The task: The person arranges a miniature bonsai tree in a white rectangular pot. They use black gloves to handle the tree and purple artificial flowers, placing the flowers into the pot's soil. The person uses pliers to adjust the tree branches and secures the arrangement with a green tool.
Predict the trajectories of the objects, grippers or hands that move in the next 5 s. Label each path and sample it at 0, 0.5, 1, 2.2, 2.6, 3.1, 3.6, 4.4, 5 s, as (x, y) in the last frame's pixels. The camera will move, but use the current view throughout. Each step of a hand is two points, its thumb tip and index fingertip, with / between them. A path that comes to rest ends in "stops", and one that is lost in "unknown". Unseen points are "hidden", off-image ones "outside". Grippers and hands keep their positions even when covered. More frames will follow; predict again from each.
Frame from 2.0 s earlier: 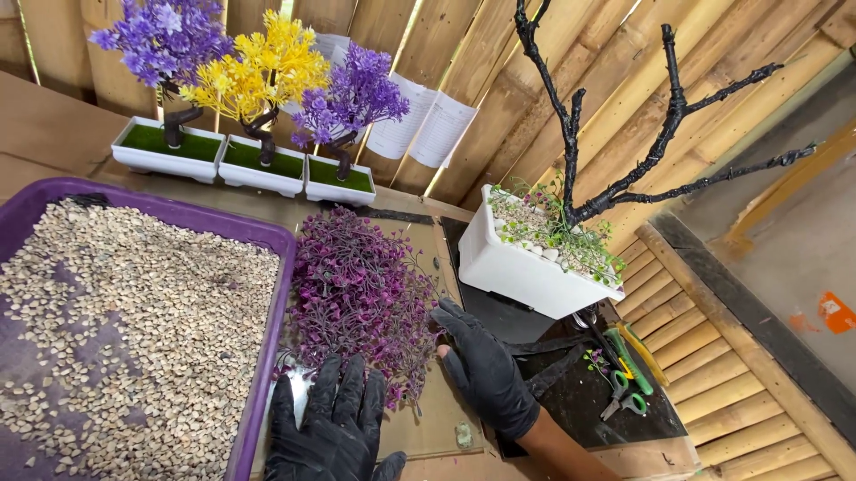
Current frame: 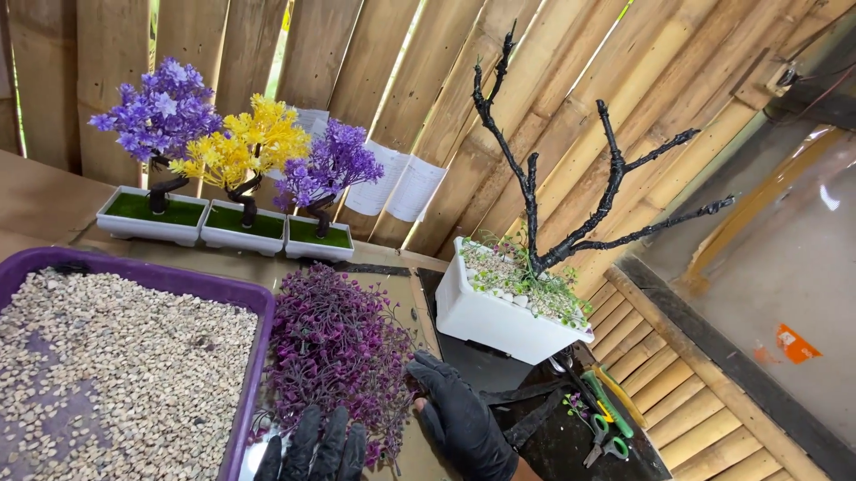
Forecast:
right hand: (415, 399)/(412, 363) (412, 401)/(411, 364) (416, 399)/(415, 359) (493, 320)/(503, 296) (492, 322)/(501, 298) (491, 327)/(505, 296) stops

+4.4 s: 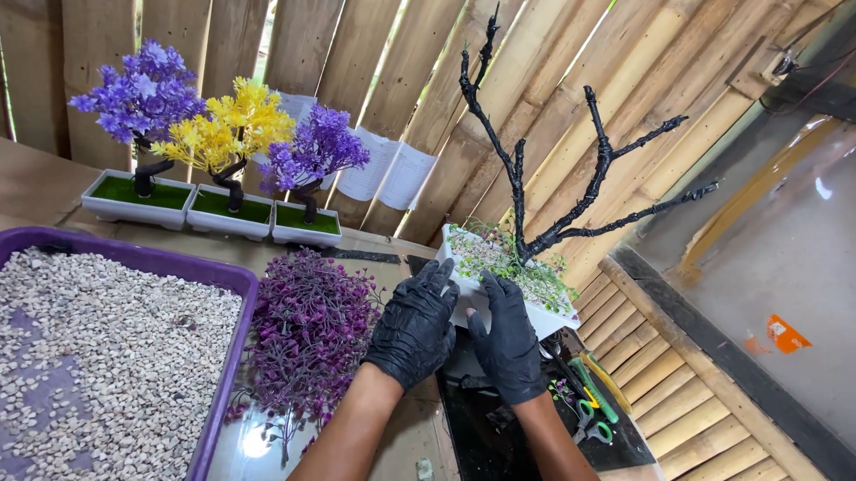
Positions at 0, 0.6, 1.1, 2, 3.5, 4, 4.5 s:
left hand: (454, 327)/(460, 283) (466, 325)/(461, 269) (453, 327)/(457, 286) (407, 293)/(416, 288) (335, 232)/(338, 224) (390, 230)/(393, 222) (357, 298)/(363, 304)
right hand: (468, 308)/(485, 271) (469, 305)/(485, 269) (466, 309)/(484, 272) (455, 367)/(457, 345) (396, 355)/(396, 332) (389, 361)/(390, 335) (395, 355)/(395, 323)

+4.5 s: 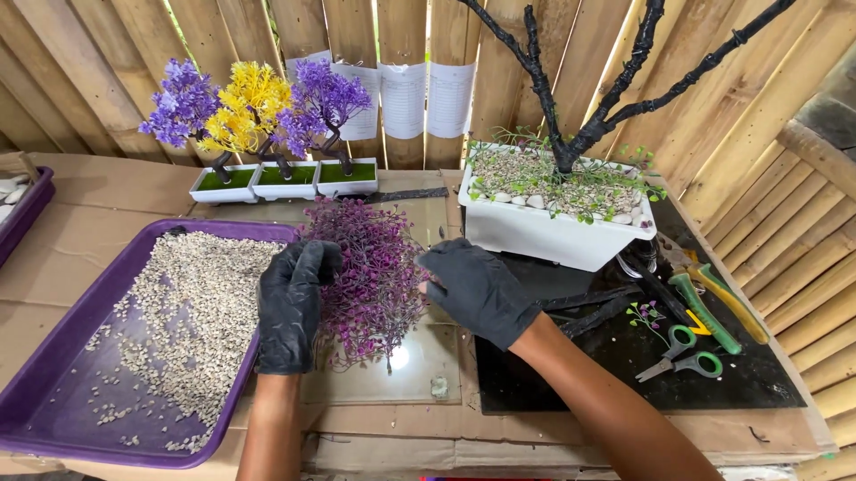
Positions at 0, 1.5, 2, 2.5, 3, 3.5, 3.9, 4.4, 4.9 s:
purple artificial flower sprig: hidden (300, 313) (340, 282) (363, 284) (413, 274) (454, 253) (442, 263) (419, 280) (408, 296)
left hand: (321, 242)/(335, 247) (228, 305)/(268, 298) (275, 282)/(286, 272) (298, 279)/(317, 275) (287, 264)/(303, 263) (280, 259)/(296, 260) (341, 285)/(343, 272) (359, 302)/(355, 280) (335, 227)/(350, 195)
right hand: (420, 287)/(419, 257) (374, 276)/(363, 256) (359, 288)/(361, 264) (376, 285)/(374, 278) (467, 250)/(459, 253) (506, 235)/(497, 238) (476, 251)/(474, 246) (439, 279)/(442, 263) (429, 301)/(428, 282)

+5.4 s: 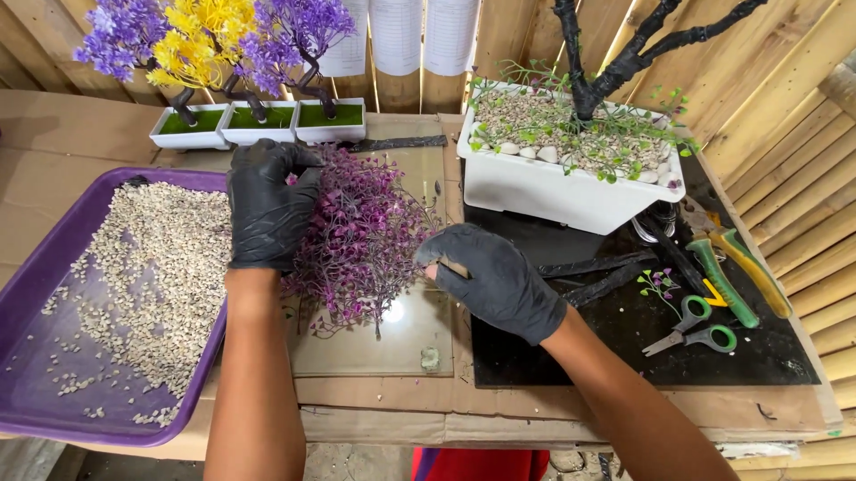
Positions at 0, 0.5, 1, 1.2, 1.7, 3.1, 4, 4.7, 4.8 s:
purple artificial flower sprig: (401, 257) (333, 166) (343, 167) (351, 174) (354, 169) (392, 171) (393, 78) (717, 77) (701, 89)
left hand: (315, 170)/(317, 164) (323, 168)/(327, 165) (342, 198)/(338, 175) (349, 195)/(346, 178) (363, 188)/(355, 178) (382, 188)/(398, 166) (430, 99)/(427, 103) (702, 19)/(668, 37) (673, 48)/(684, 46)
right hand: (423, 270)/(423, 247) (339, 238)/(316, 200) (368, 201)/(362, 170) (368, 211)/(361, 178) (376, 207)/(372, 173) (427, 186)/(412, 203) (505, 160)/(530, 71) (726, 74)/(746, 24) (730, 67)/(718, 54)

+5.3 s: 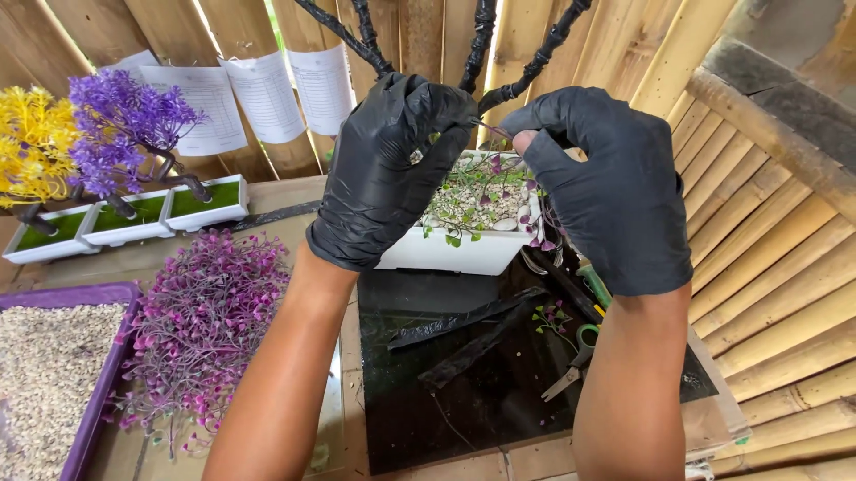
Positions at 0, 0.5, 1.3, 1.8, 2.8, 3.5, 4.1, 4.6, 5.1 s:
purple artificial flower sprig: (515, 180) (498, 196) (580, 194) (550, 192) (544, 124) (552, 156) (534, 140) (514, 148) (526, 146)
left hand: (459, 121)/(472, 99) (459, 117)/(459, 114) (410, 114)/(421, 110) (465, 122)/(464, 131) (430, 89)/(461, 117) (455, 121)/(449, 146) (434, 144)/(436, 132) (455, 135)/(441, 145) (450, 136)/(434, 147)
right hand: (526, 134)/(508, 122) (492, 142)/(483, 119) (647, 165)/(643, 150) (537, 140)/(531, 135) (743, 74)/(732, 43) (499, 144)/(505, 133) (509, 131)/(505, 125) (504, 155)/(486, 127) (574, 138)/(531, 127)

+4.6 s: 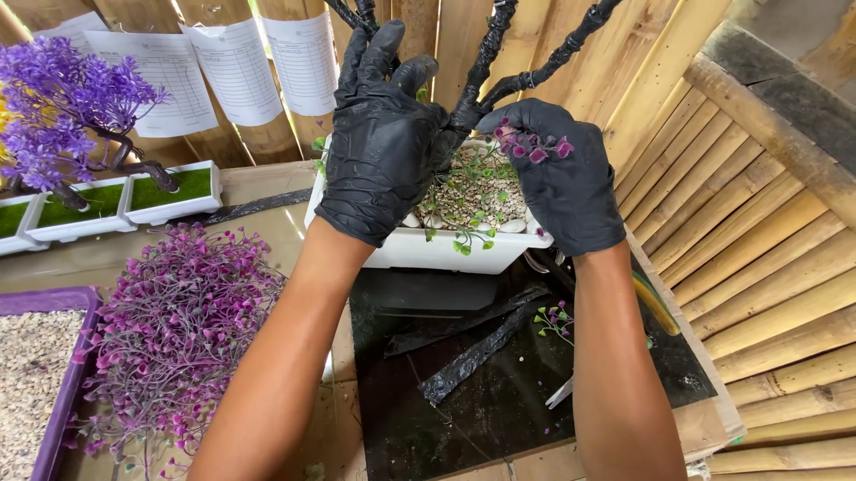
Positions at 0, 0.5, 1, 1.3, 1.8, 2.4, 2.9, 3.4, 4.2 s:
purple artificial flower sprig: (530, 143) (529, 134) (534, 134) (563, 136) (399, 364) (455, 364) stops
pliers with green and yellow handles: (649, 297) (649, 297) (649, 297) (649, 297) (649, 297) (600, 271) (600, 262) (599, 269) (606, 272)
left hand: (459, 123)/(444, 134) (456, 125)/(437, 137) (448, 129)/(442, 133) (433, 130)/(433, 117) (343, 82)/(372, 60) (373, 96)/(398, 84) (422, 132)/(433, 122) (407, 134)/(422, 106) (432, 155)/(442, 124)
right hand: (517, 150)/(500, 118) (581, 128)/(535, 113) (557, 133)/(534, 109) (536, 133)/(524, 123) (431, 313)/(421, 319) (609, 311)/(627, 316) (590, 304)/(617, 312) (598, 301)/(614, 304) (606, 302)/(612, 302)

